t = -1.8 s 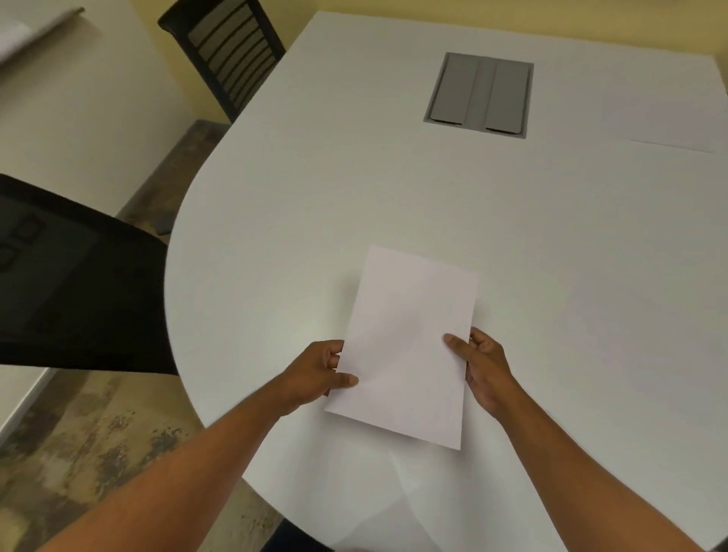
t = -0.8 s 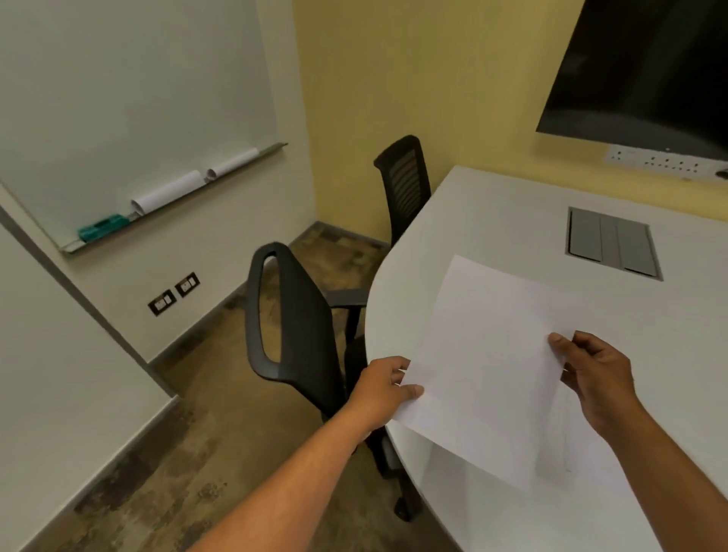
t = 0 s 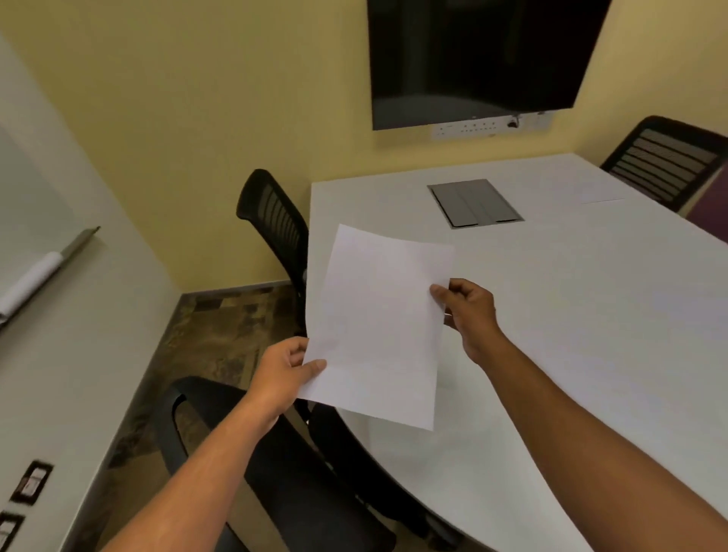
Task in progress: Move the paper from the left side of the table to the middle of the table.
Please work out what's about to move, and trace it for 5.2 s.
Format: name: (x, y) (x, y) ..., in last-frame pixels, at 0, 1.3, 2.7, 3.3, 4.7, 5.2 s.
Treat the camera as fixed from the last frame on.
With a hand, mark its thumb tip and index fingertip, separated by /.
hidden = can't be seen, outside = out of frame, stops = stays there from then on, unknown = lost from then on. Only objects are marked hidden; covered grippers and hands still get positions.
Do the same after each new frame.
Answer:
white paper sheet: (378, 323) (287, 264) (291, 170) (319, 179) (341, 214) (348, 216)
left hand: (322, 364)/(322, 349) (246, 282)/(253, 272) (276, 184)/(281, 181) (307, 187)/(312, 185) (316, 211)/(339, 218) (327, 214)/(346, 215)
right hand: (434, 290)/(434, 288) (339, 248)/(346, 248) (320, 165)/(326, 168) (342, 184)/(347, 187) (320, 235)/(339, 239) (325, 241)/(340, 243)

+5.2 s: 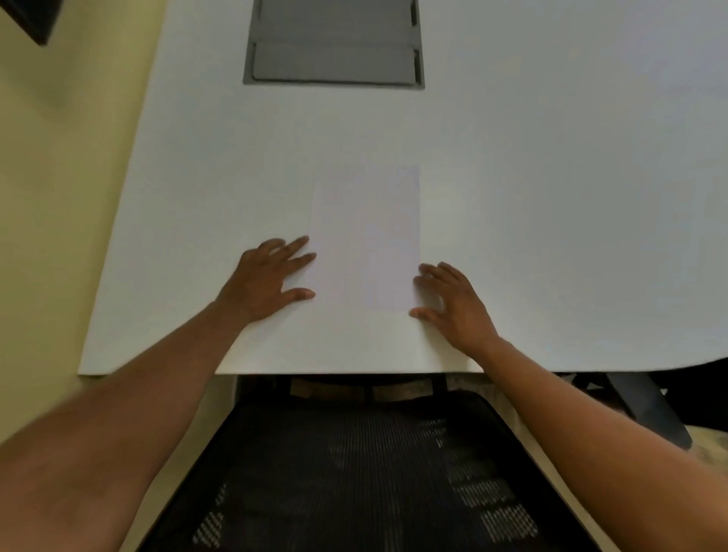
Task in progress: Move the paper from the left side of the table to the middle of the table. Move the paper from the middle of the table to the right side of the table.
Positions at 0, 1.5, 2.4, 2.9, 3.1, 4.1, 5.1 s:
white paper sheet: (366, 237) (361, 238) (338, 246) stops
left hand: (316, 291)/(313, 250) (312, 295)/(309, 255) (328, 218)/(321, 163) (525, 193)/(483, 100) (651, 215)/(604, 117) outside outside
right hand: (413, 309)/(419, 278) (417, 302)/(417, 274) (510, 207)/(504, 179) (628, 151)/(620, 96) (713, 162)/(701, 92) outside outside

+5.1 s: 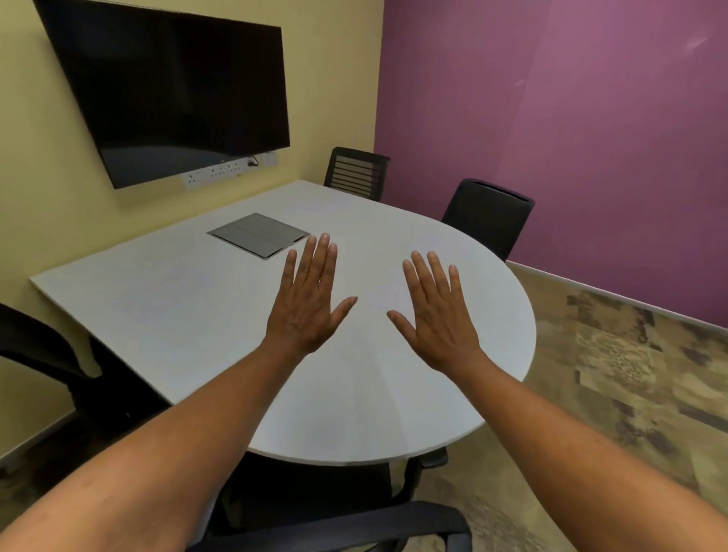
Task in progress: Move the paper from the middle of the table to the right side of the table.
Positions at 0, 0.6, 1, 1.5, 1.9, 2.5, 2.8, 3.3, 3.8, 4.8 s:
white paper sheet: (403, 296) (403, 296) (403, 296) (403, 296) (403, 296) (417, 304) (419, 302) (434, 304) (429, 322) (369, 339)
left hand: (351, 294)/(327, 244) (439, 289)/(411, 250) (430, 270)/(405, 242) (422, 273)/(397, 259) (420, 311)/(405, 320) (425, 312)/(423, 318) (432, 317)/(423, 316) (446, 308)/(436, 310) (435, 337)/(424, 338) (356, 374)/(344, 373)
right hand: (391, 307)/(411, 261) (482, 280)/(488, 242) (467, 273)/(466, 241) (451, 266)/(447, 247) (451, 302)/(438, 290) (452, 309)/(438, 303) (450, 299)/(442, 296) (437, 274)/(432, 276) (434, 280)/(431, 280) (393, 295)/(393, 299)

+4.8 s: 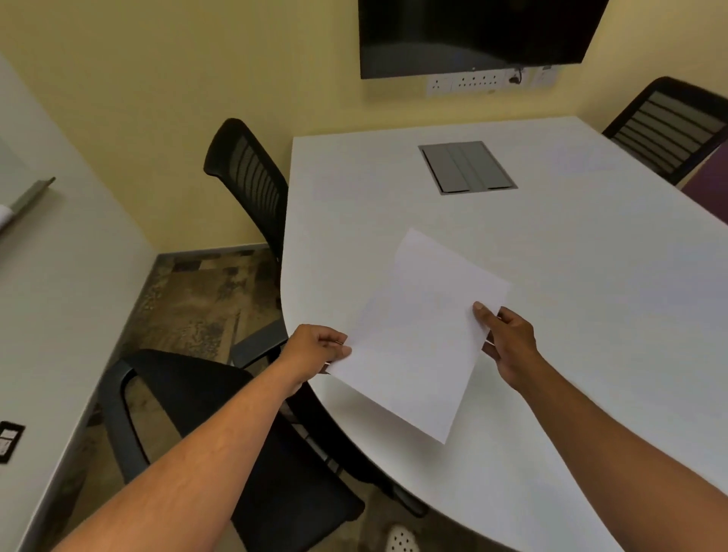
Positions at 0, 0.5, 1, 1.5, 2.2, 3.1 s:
white paper sheet: (419, 332) (388, 310) (382, 314) (381, 332) (381, 332) (387, 327)
left hand: (350, 350)/(346, 340) (321, 322)/(320, 313) (319, 323)/(318, 315) (326, 335)/(327, 327) (334, 334)/(343, 317) (330, 326)/(357, 313)
right hand: (473, 307)/(475, 311) (425, 319)/(438, 318) (390, 360)/(422, 346) (385, 370)/(415, 361) (389, 364)/(402, 361) (381, 379)/(398, 370)

